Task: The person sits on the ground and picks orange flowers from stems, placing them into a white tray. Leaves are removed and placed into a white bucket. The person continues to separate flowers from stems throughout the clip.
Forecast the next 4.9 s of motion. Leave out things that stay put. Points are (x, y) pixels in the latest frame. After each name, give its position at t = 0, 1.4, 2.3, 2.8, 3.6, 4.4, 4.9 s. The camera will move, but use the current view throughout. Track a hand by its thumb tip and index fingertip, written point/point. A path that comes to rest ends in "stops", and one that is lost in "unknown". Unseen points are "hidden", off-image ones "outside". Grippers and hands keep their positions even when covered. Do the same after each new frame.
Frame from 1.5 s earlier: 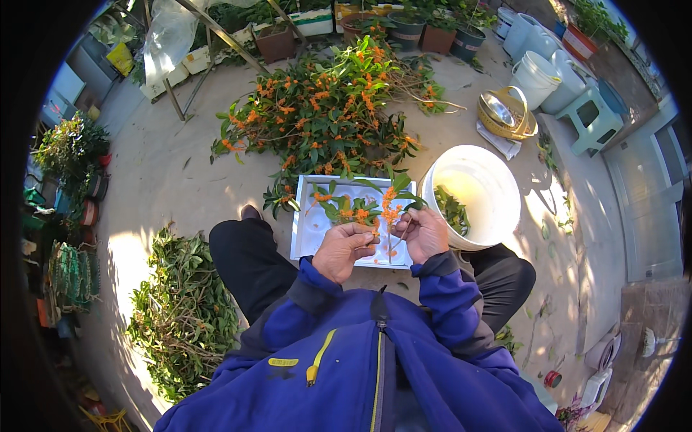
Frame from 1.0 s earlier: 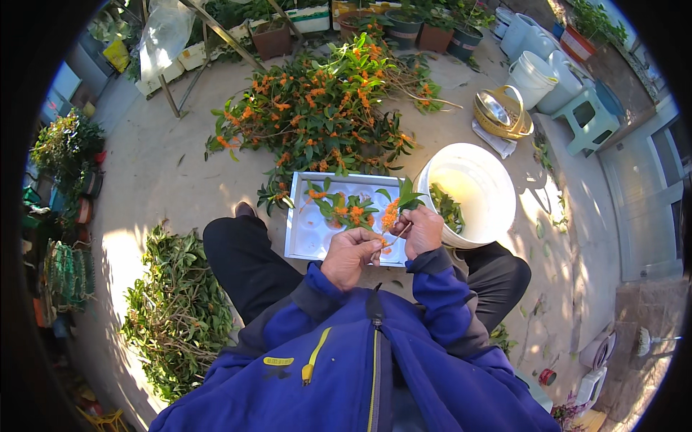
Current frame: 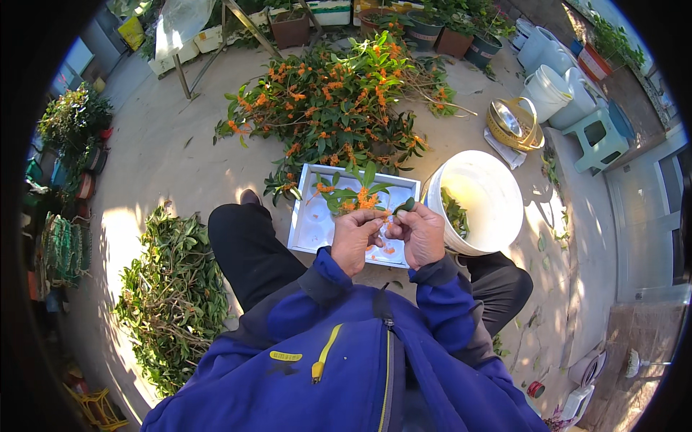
orange flower sprig: (365, 199) (349, 192) (344, 192) (339, 189) (398, 170) (409, 181) (393, 190)
left hand: (381, 219)/(385, 216) (375, 218)/(375, 213) (365, 219)/(366, 211) (363, 221)/(363, 209) (357, 212)/(358, 206) (405, 211)/(410, 213) (395, 217)/(396, 217)
right hand: (402, 212)/(399, 211) (382, 216)/(376, 216) (367, 219)/(371, 220) (388, 210)/(386, 214) (396, 213)/(393, 218) (409, 224)/(407, 233) (394, 232)/(390, 236)

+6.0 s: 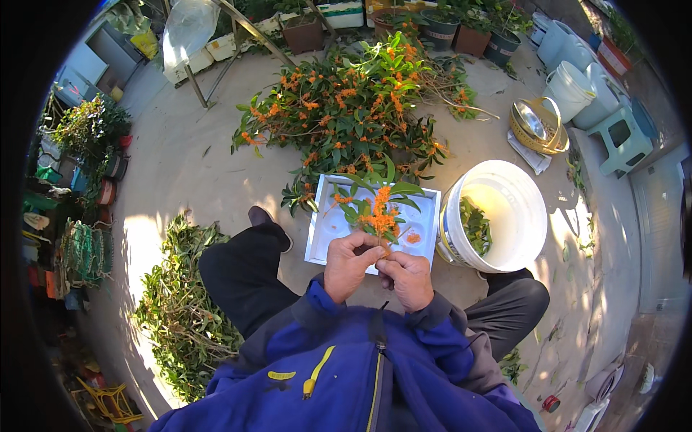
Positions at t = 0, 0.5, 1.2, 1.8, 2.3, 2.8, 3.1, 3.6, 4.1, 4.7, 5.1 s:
orange flower sprig: (381, 212) (356, 227) (354, 248) (346, 262) (345, 256) (356, 262) (333, 243) (361, 278) (375, 285) (353, 256) (365, 249)
small bunch of green leaves: hidden hidden hidden hidden hidden hidden (402, 274) (393, 251) (386, 253) (470, 230) hidden
left hand: (381, 251)/(384, 247) (347, 263)/(351, 259) (367, 272)/(340, 204) (332, 232)/(340, 221) (323, 218)/(328, 220) (337, 225)/(342, 228) (301, 215)/(301, 218) (382, 241)/(377, 244) (384, 240)/(384, 244) (343, 209)/(347, 218) (333, 201)/(346, 204)
right hand: (382, 263)/(377, 269) (378, 220)/(373, 213) (362, 259)/(365, 244) (359, 273)/(361, 244) (357, 270)/(366, 270) (369, 280)/(373, 276) (405, 278)/(400, 275) (399, 251)/(397, 255) (386, 264)/(392, 265) (475, 233)/(477, 234) (438, 240)/(442, 226)

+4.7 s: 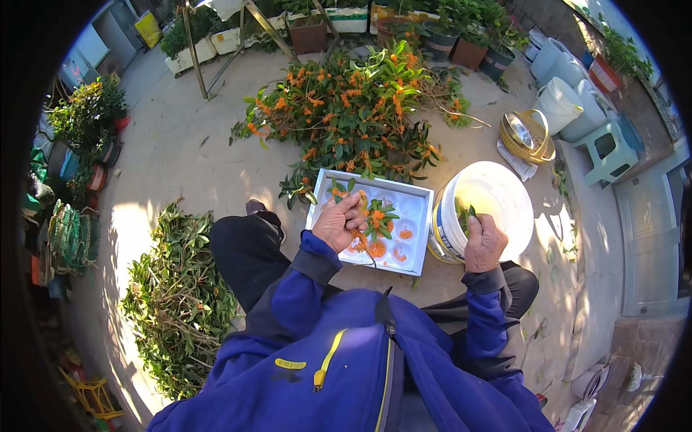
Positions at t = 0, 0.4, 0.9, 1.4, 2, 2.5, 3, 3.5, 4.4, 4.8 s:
orange flower sprig: (360, 238) (374, 229) (376, 237) (383, 238) (410, 226) (398, 240) (388, 243) (386, 226) (407, 244) (375, 250)
handful of dark green leaves: hidden hidden hidden (367, 213) (332, 218) (345, 218) (373, 217) (365, 214) (349, 214) (361, 205)
left hand: (353, 193)/(356, 201) (346, 184)/(358, 187) (362, 192)/(384, 194) (349, 191)/(376, 195) (319, 198)/(338, 201) (329, 190)/(350, 193) (389, 218)/(389, 222) (362, 209)/(362, 206) (344, 198)/(348, 198) (362, 207)/(362, 206)
right hand: (473, 219)/(474, 220) (439, 224)/(443, 213) (381, 229)/(385, 213) (412, 209)/(407, 210) (453, 205)/(447, 206) (429, 219)/(427, 222) (410, 219)/(409, 228) (415, 222)/(414, 225) (428, 227)/(427, 221) (387, 230)/(387, 227)

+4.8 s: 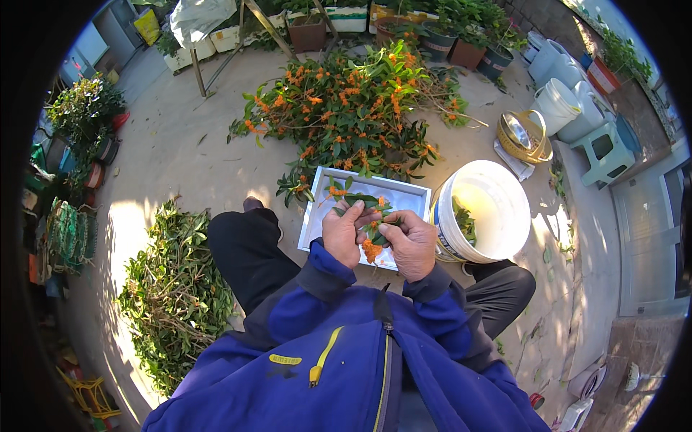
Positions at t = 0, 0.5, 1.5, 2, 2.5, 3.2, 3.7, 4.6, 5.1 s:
orange flower sprig: (372, 246) (369, 239) (373, 239) (369, 228) (373, 227) (390, 221) (392, 237) stops
handful of dark green leaves: (358, 202) (355, 204) (354, 205) (341, 218) (345, 219) (358, 207) (368, 214) (384, 242) (374, 234)
left hand: (359, 203)/(359, 203) (362, 204)/(362, 200) (357, 205)/(357, 208) (340, 197)/(336, 210) (335, 196)/(342, 193) (372, 211)/(370, 202) (375, 218)/(374, 211) (389, 244)/(391, 237) (380, 234)/(383, 225)
right hand: (384, 226)/(384, 223) (372, 231)/(377, 219) (408, 204)/(406, 208) (383, 224)/(382, 222) (385, 235)/(383, 235) (401, 229)/(403, 225) (397, 225)/(393, 224) (405, 225)/(402, 222) (405, 223)/(399, 222)

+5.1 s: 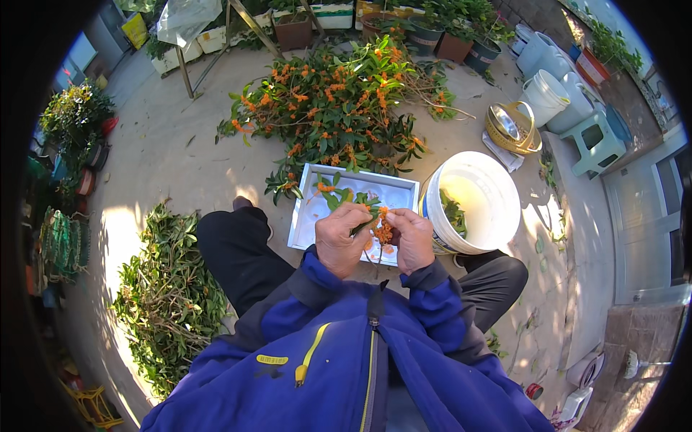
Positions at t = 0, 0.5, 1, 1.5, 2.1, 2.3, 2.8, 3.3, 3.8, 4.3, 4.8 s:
orange flower sprig: (383, 229) (385, 232) (366, 215) (365, 214) (367, 218) (377, 220) (376, 233) (389, 229) (376, 214) (372, 210) (371, 212)
handful of dark green leaves: (360, 227) (358, 227) (334, 212) (334, 210) (357, 202) (365, 200) (382, 194) hidden hidden hidden hidden
left hand: (366, 227)/(369, 218) (367, 226)/(367, 220) (347, 211)/(344, 208) (348, 208)/(343, 207) (365, 227)/(364, 222) (374, 238)/(373, 234) (383, 190)/(388, 190) (449, 141)/(449, 149) (362, 237)/(364, 250) (353, 227)/(357, 235) (351, 235)/(349, 241)
right hand: (391, 215)/(385, 215) (387, 211)/(381, 216) (396, 203)/(397, 194) (374, 208)/(372, 204) (376, 209)/(375, 210) (387, 208)/(385, 210) (390, 220)/(386, 227) (405, 218)/(399, 219) (400, 201)/(395, 201) (393, 197)/(388, 197) (386, 202)/(382, 204)

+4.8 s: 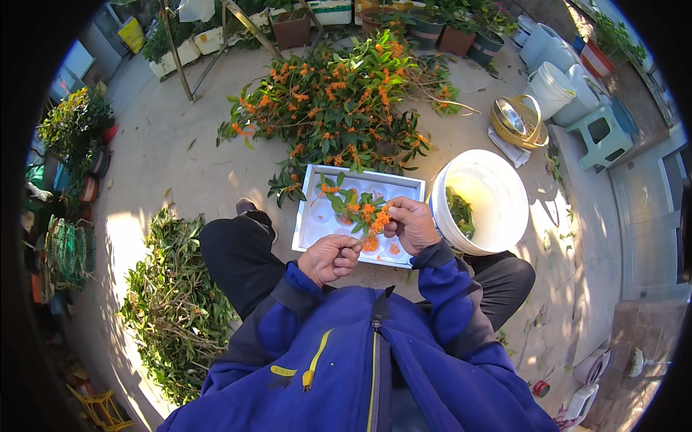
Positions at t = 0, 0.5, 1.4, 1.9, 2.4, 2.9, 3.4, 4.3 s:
orange flower sprig: (375, 218) (370, 213) (366, 212) (365, 217) (367, 216) (358, 212) stops
left hand: (356, 241)/(353, 248) (345, 226)/(350, 231) (343, 227)/(343, 222) (338, 231)/(343, 233) (352, 237)/(351, 232) (341, 232)/(347, 235) (344, 230)/(347, 230) (342, 232)/(346, 236)
right hand: (391, 208)/(387, 209) (390, 211)/(387, 211) (378, 199)/(376, 207) (377, 210)/(376, 213) (379, 204)/(377, 211) (383, 209)/(383, 208) (375, 200)/(372, 206) (372, 212)/(370, 218)

